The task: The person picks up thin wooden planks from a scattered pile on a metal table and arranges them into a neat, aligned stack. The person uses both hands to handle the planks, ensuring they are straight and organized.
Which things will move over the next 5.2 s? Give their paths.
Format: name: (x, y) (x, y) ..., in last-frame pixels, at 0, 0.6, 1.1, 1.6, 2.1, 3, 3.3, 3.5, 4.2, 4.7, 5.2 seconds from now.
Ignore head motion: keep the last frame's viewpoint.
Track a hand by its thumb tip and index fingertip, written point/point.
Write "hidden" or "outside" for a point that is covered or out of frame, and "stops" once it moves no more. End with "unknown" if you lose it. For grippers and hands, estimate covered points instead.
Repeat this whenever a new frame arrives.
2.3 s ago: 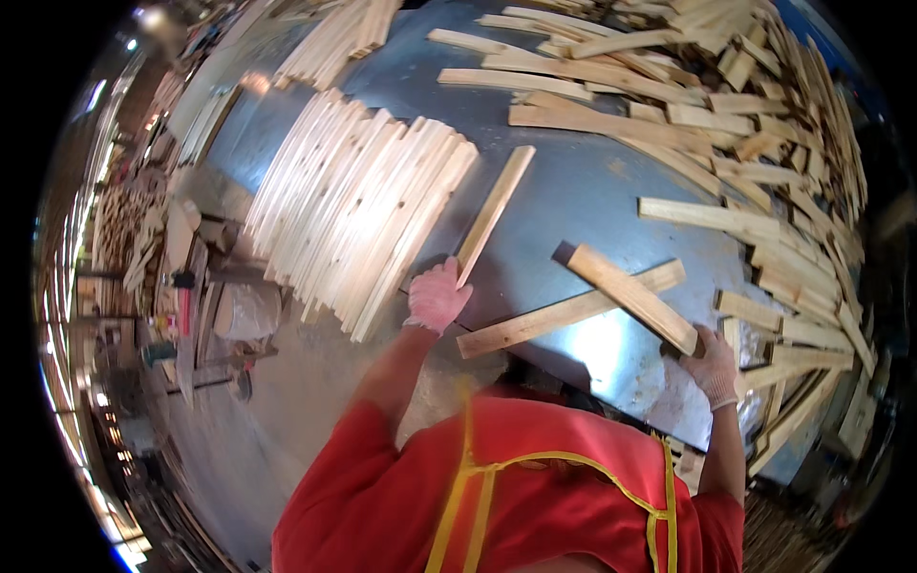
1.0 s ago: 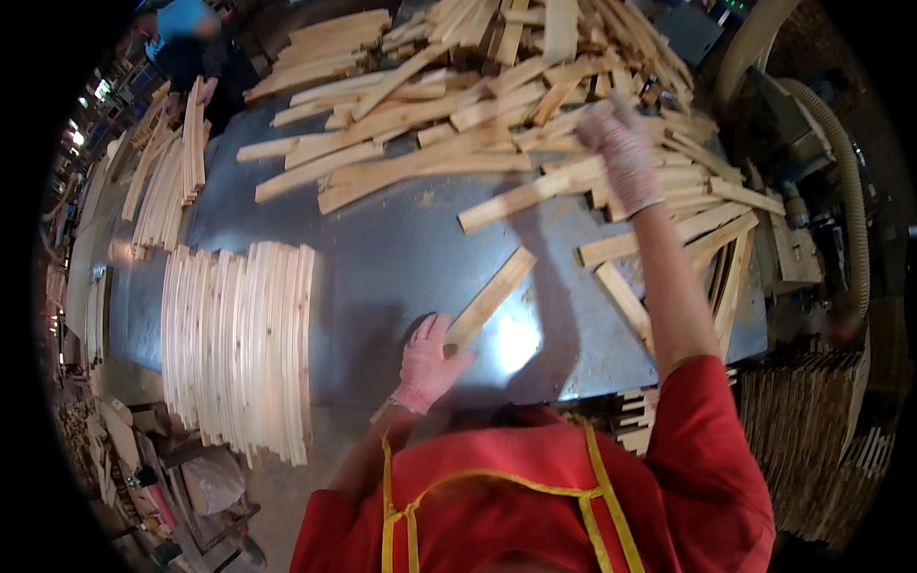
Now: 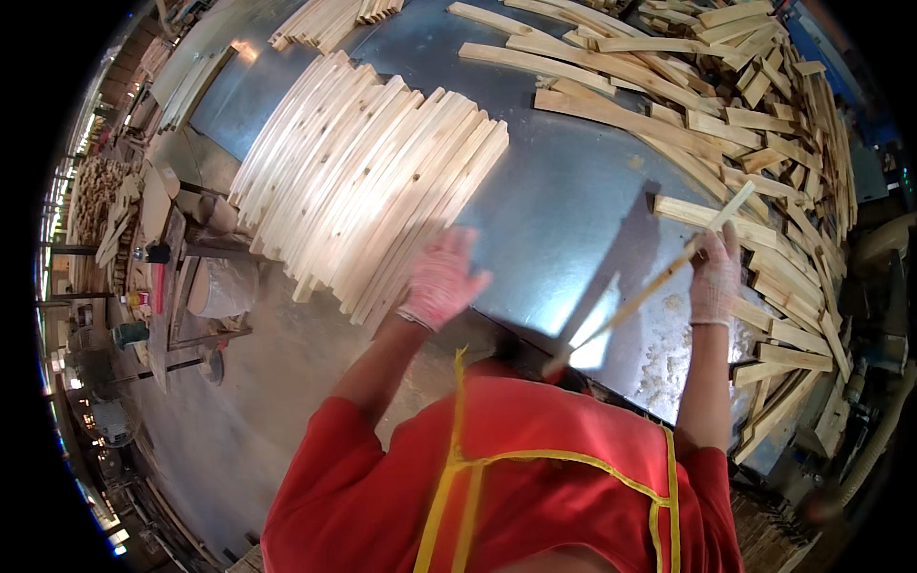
tan wooden plank: (449, 218) (449, 218) (449, 218) (449, 218) (449, 218) (449, 218) (449, 218) (449, 218) (469, 229) (474, 233) (475, 217)
long pale wooden plank: (716, 221) (716, 221) (716, 221) (696, 253) (561, 248) (460, 239) (460, 239) (460, 239) (480, 244) (485, 241) (486, 235)
pair of tan wooden planks: (810, 362) (810, 362) (797, 351) (772, 344) (588, 255) (469, 245) (469, 245) (469, 245) (489, 249) (495, 246) (497, 246)
light wooden plank: (781, 328) (781, 328) (781, 328) (781, 328) (781, 328) (718, 266) (581, 267) (464, 253) (491, 252) stops
left hand: (475, 279)/(467, 231) (430, 251)/(428, 209) (655, 230)/(671, 194) (669, 284)/(659, 275) (529, 322)/(520, 270) (493, 362)/(484, 331) (422, 368)/(405, 357) (396, 336)/(403, 333) (405, 320)/(427, 320) (440, 348)/(453, 339) (454, 326)/(452, 306)
right hand: (707, 232)/(719, 217) (702, 322)/(706, 317) (785, 348)/(786, 368) (731, 340)/(739, 341) (565, 271)/(564, 263) (716, 281)/(723, 258) (619, 198)/(610, 212) (494, 215)/(496, 220) (496, 243)/(507, 226) stops

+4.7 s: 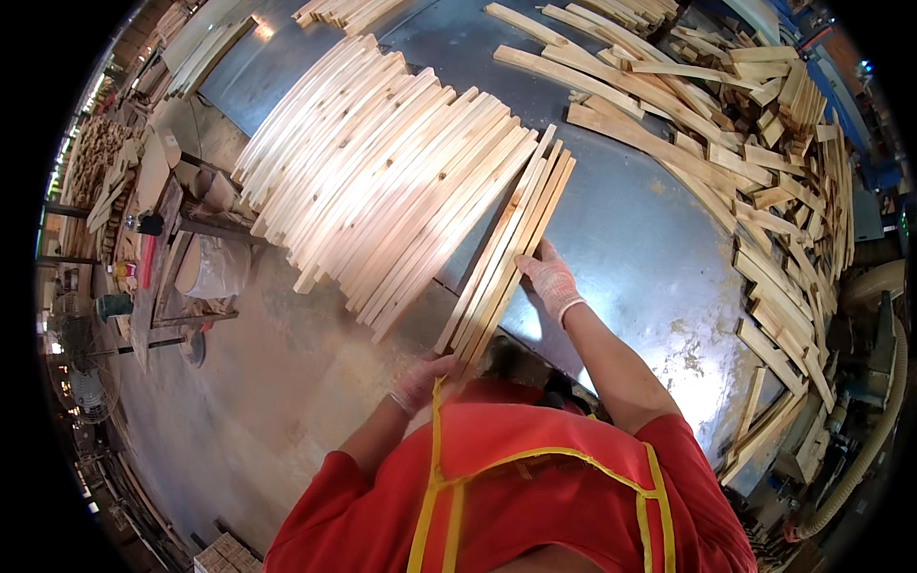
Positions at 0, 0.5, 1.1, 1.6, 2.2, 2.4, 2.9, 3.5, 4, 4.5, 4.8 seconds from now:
tan wooden plank: (494, 241) (498, 225) (529, 157) (743, 214) hidden hidden hidden hidden hidden hidden hidden
long pale wooden plank: (506, 251) (509, 244) (544, 177) (752, 226) hidden hidden hidden hidden hidden hidden hidden
pair of tan wooden planks: (514, 256) (518, 256) (552, 186) (753, 233) hidden hidden hidden hidden hidden hidden hidden
light wooden plank: (521, 261) (525, 263) (572, 192) (789, 250) hidden hidden hidden hidden hidden hidden hidden
armful of wooden planks: hidden hidden hidden (772, 315) (772, 315) (772, 315) (772, 315) (757, 344) (711, 319) (636, 280) (635, 286)
narrow pale wooden plank: hidden hidden hidden hidden hidden hidden hidden (778, 311) (732, 288) (540, 225) (509, 210)
small bundle of wooden planks: hidden hidden hidden hidden hidden hidden hidden hidden (732, 312) (593, 230) (593, 230)
left hand: (446, 354)/(458, 345) (465, 333)/(463, 312) (490, 341)/(496, 318) (577, 354)/(577, 324) (568, 369)/(569, 337) (567, 352)/(567, 319) (665, 332)/(687, 302) (747, 339)/(753, 299) (708, 339)/(706, 314) (514, 284)/(509, 260) (489, 267)/(490, 229)
right hand: (516, 255)/(524, 238) (519, 257)/(528, 240) (533, 250)/(506, 237) (711, 262)/(713, 243) (675, 350)/(685, 334) (679, 369)/(680, 361) (760, 434)/(763, 444) (757, 394)/(770, 400) (726, 353)/(732, 349) (648, 297)/(668, 292) (652, 315)/(661, 301)

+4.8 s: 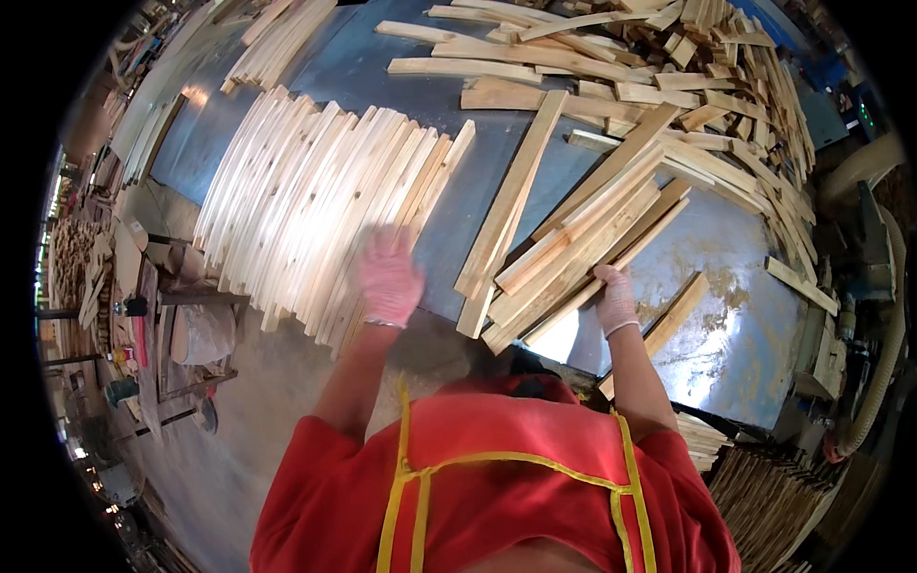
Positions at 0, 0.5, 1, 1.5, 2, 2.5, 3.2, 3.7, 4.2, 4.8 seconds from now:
narrow pale wooden plank: (427, 208) (414, 235) (414, 235) (422, 227) (427, 217) (447, 233) (405, 180) (573, 209) hidden hidden
small bundle of wooden planks: (512, 203) (511, 188) (464, 249) (470, 250) (464, 258) (471, 253) (417, 193) (588, 216) hidden hidden
left hand: (421, 265)/(411, 230) (494, 258)/(485, 213) (459, 311)/(443, 288) (396, 300)/(393, 272) (393, 304)/(393, 273) (435, 328)/(418, 286) (391, 334)/(371, 297) (503, 331)/(492, 273) (537, 285)/(527, 240) (529, 299)/(530, 286)
right hand: (598, 269)/(607, 253) (594, 260)/(608, 247) (452, 247)/(472, 230) (460, 252)/(473, 235) (456, 253)/(474, 234) (463, 255)/(471, 240) (407, 262)/(422, 256) (516, 294)/(513, 266) (782, 103)/(788, 105) (580, 264)/(599, 236)

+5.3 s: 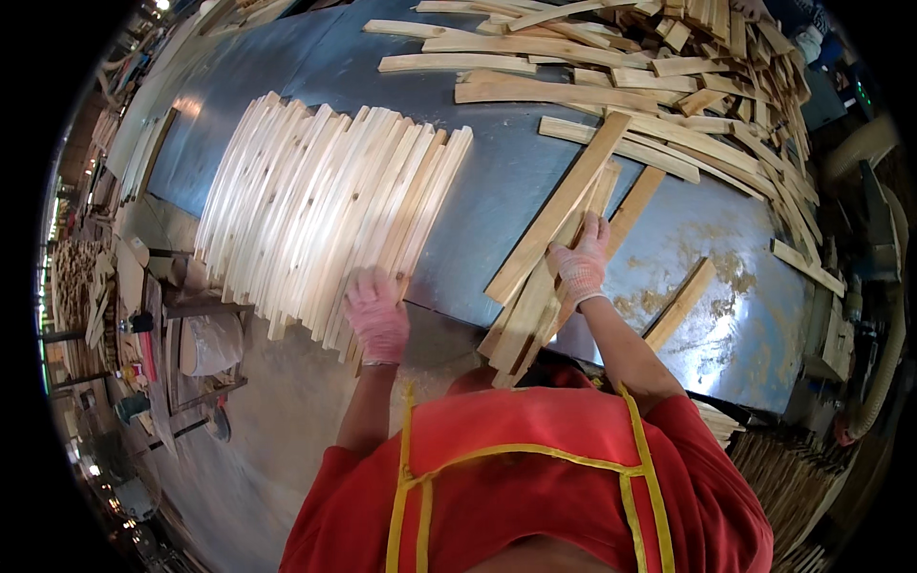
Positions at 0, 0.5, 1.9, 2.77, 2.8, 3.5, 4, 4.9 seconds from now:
armful of wooden planks: (556, 258) (555, 263) (526, 242) (491, 233) (492, 234) (483, 241) (477, 238) (469, 257)
brown wooden plank: hidden hidden (548, 258) (511, 264) (511, 263) (493, 245) (483, 244) (475, 265)
long brown wooden plank: (613, 236) (613, 236) (613, 236) (613, 236) (613, 236) (613, 236) (583, 262) (491, 266)
left hand: (408, 300)/(391, 269) (515, 293)/(519, 276) (466, 320)/(456, 279) (480, 311)/(461, 271) (481, 311)/(461, 272) (482, 310)/(453, 267) (472, 309)/(441, 264) (463, 345)/(445, 314)
right hand: (556, 245)/(589, 211) (556, 242)/(587, 219) (516, 228)/(532, 195) (522, 233)/(527, 213) (517, 235)/(523, 215) (501, 232)/(503, 227) (575, 260)/(604, 235) (487, 268)/(491, 239)

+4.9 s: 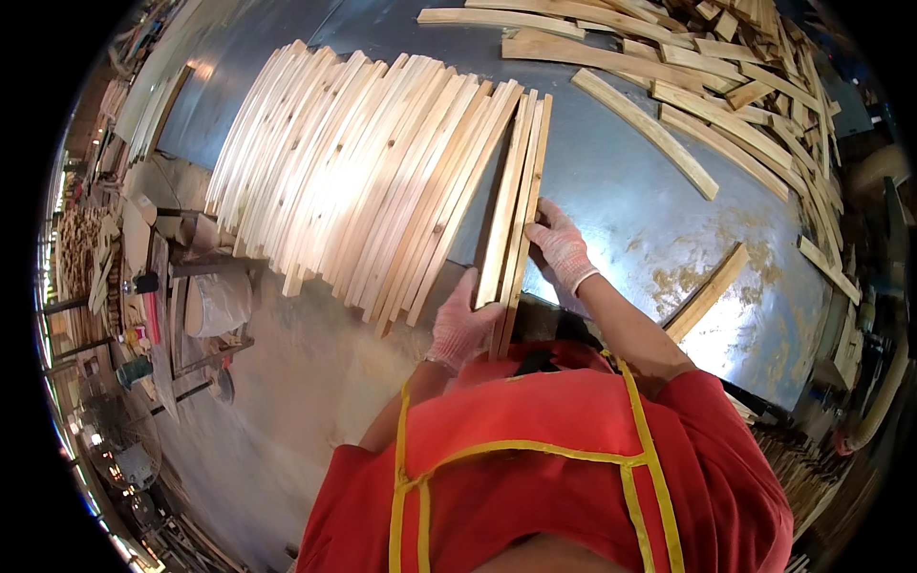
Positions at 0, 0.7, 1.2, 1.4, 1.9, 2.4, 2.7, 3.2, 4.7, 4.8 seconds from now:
armful of wooden planks: (509, 215) (508, 210) (564, 180) (556, 182) (548, 160) (555, 178) (545, 180) (526, 185) (476, 199) (466, 186)
short tan wooden plank: (702, 297) (702, 297) (702, 297) (702, 297) (702, 297) (702, 297) (702, 297) (702, 297) (530, 218) (500, 197)
brown wooden plank: (521, 222) (520, 225) (542, 188) (542, 188) hidden hidden hidden hidden hidden hidden
long brown wooden plank: (530, 226) (537, 227) (576, 224) (573, 220) (569, 208) (703, 156) hidden hidden hidden hidden
whitish wooden plank: (649, 130) (649, 130) (649, 130) (649, 130) (649, 130) (649, 130) (649, 130) (637, 155) hidden hidden
left hand: (500, 307)/(480, 273) (482, 312)/(470, 276) (538, 292)/(516, 244) (550, 276)/(523, 231) (541, 274)/(514, 229) (593, 285)/(577, 233) (557, 277)/(549, 231) (499, 285)/(496, 245) (454, 255)/(455, 217) (445, 251)/(443, 218)
right hand: (526, 228)/(530, 200) (534, 224)/(537, 202) (617, 223)/(624, 209) (576, 257)/(597, 221) (580, 242)/(572, 215) (683, 195)/(673, 187) (790, 91)/(797, 88) (646, 202)/(645, 185) (529, 213)/(541, 194) (502, 211)/(510, 190)

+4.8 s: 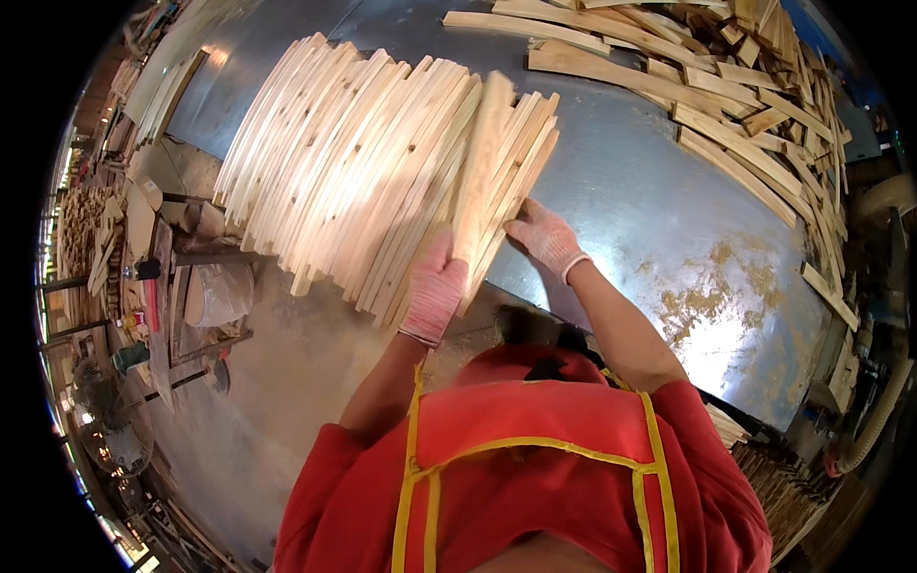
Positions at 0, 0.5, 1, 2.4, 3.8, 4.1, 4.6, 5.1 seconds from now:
armful of wooden planks: (480, 201) (483, 221) (483, 221) hidden hidden hidden hidden hidden
short tan wooden plank: (513, 212) (502, 239) (512, 222) hidden hidden hidden hidden hidden
short pale wooden plank: hidden (585, 234) (532, 221) (703, 213) hidden hidden hidden hidden
wide pale wooden plank: hidden hidden hidden hidden (690, 74) (681, 74) (734, 222) hidden
wide reddish wooden plank: (609, 72) (609, 72) (609, 72) (609, 72) (609, 72) (609, 72) (630, 160) (639, 141)
left hand: (459, 266)/(457, 233) (480, 371)/(473, 353) (442, 320)/(456, 315) (664, 312)/(661, 260) (634, 204)/(635, 168) (634, 206)/(634, 168) (638, 204)/(633, 171) (640, 204)/(632, 178)
right hand: (514, 227)/(523, 206) (568, 234)/(570, 235) (505, 238)/(520, 224) (690, 240)/(692, 214) (713, 74)/(716, 77) (701, 63)/(706, 68) (729, 160)/(732, 168) (692, 214)/(698, 194)

